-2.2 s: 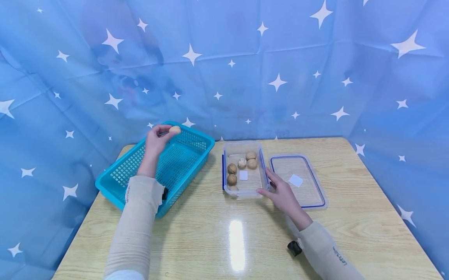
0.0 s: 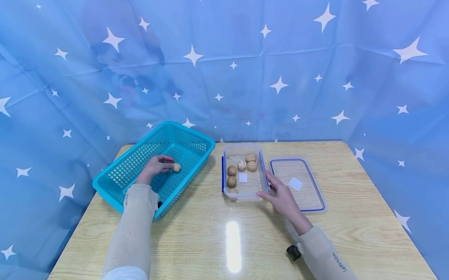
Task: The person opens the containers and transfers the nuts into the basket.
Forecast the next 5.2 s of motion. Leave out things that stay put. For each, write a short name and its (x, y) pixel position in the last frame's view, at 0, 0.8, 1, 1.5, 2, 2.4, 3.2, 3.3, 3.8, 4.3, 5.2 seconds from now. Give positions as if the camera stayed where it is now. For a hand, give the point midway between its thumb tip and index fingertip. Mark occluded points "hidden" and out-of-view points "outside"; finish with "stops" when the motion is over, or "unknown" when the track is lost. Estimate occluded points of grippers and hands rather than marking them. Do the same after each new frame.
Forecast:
left hand: (179, 161) (185, 145) (186, 141) (192, 128) (200, 125) (206, 133) (220, 153) (222, 155) (234, 164) (248, 164) (257, 168)

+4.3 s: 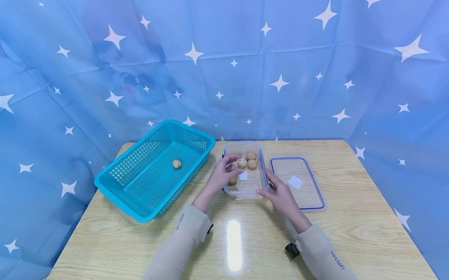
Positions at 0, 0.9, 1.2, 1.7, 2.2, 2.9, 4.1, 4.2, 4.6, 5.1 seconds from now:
pale cream nut: (242, 163) hidden hidden (250, 172) (251, 165) (252, 161) (258, 163) (258, 163) (259, 161) (250, 152)
left hand: (248, 162) (257, 166) (257, 172) (257, 172) (261, 162) (258, 160) (267, 164) (266, 163) (266, 161) (257, 150)

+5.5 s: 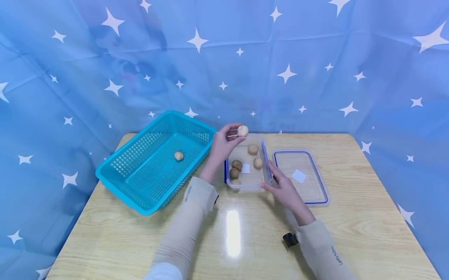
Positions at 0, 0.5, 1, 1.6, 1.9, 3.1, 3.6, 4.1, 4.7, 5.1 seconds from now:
pale cream nut: (243, 131) (220, 110) (192, 107) (178, 122) (174, 133) (172, 153) stops
left hand: (249, 130) (226, 109) (199, 106) (184, 121) (178, 131) (178, 151) (177, 150) (177, 140) (189, 125) (208, 124)

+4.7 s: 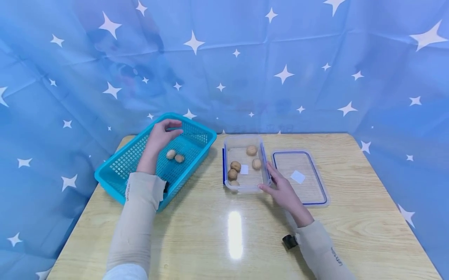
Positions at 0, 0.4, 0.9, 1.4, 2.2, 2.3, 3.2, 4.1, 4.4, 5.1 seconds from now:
round light brown nut: (257, 164) (257, 164) (257, 164) (257, 164) (258, 170) (259, 170) (260, 170) (260, 166) (260, 161) (236, 119)
left hand: (186, 127) (204, 125) (241, 146) (258, 160) (266, 171) (266, 171) (267, 170) (267, 165) (267, 160) (244, 118)

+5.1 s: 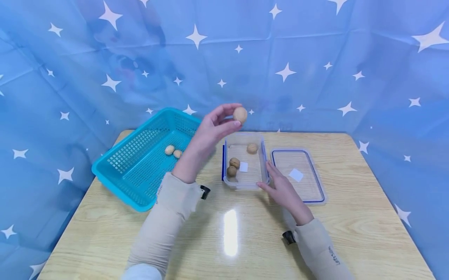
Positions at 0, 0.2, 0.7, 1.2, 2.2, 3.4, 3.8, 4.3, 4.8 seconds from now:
round light brown nut: (240, 115) (224, 106) (171, 103) (162, 126) (181, 168) stops
brown walnut: (234, 163) (234, 163) (234, 163) (234, 163) (234, 163) (234, 163) (234, 163) (234, 163) (243, 162)
left hand: (247, 115) (229, 104) (175, 100) (166, 123) (169, 152) (189, 119) (213, 116) (239, 135) (255, 150)

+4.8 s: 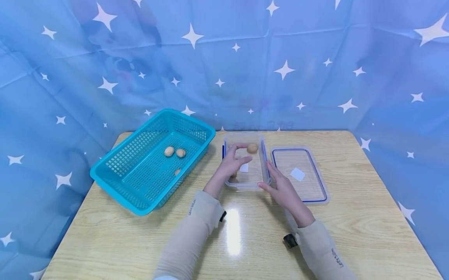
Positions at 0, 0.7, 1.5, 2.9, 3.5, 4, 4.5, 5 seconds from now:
brown walnut: (245, 162) (256, 161) (260, 166) (219, 114) (165, 121) (170, 153) (170, 162) (171, 162)
left hand: (255, 150) (262, 162) (267, 169) (229, 115) (174, 120) (178, 153) (177, 163) (175, 156)

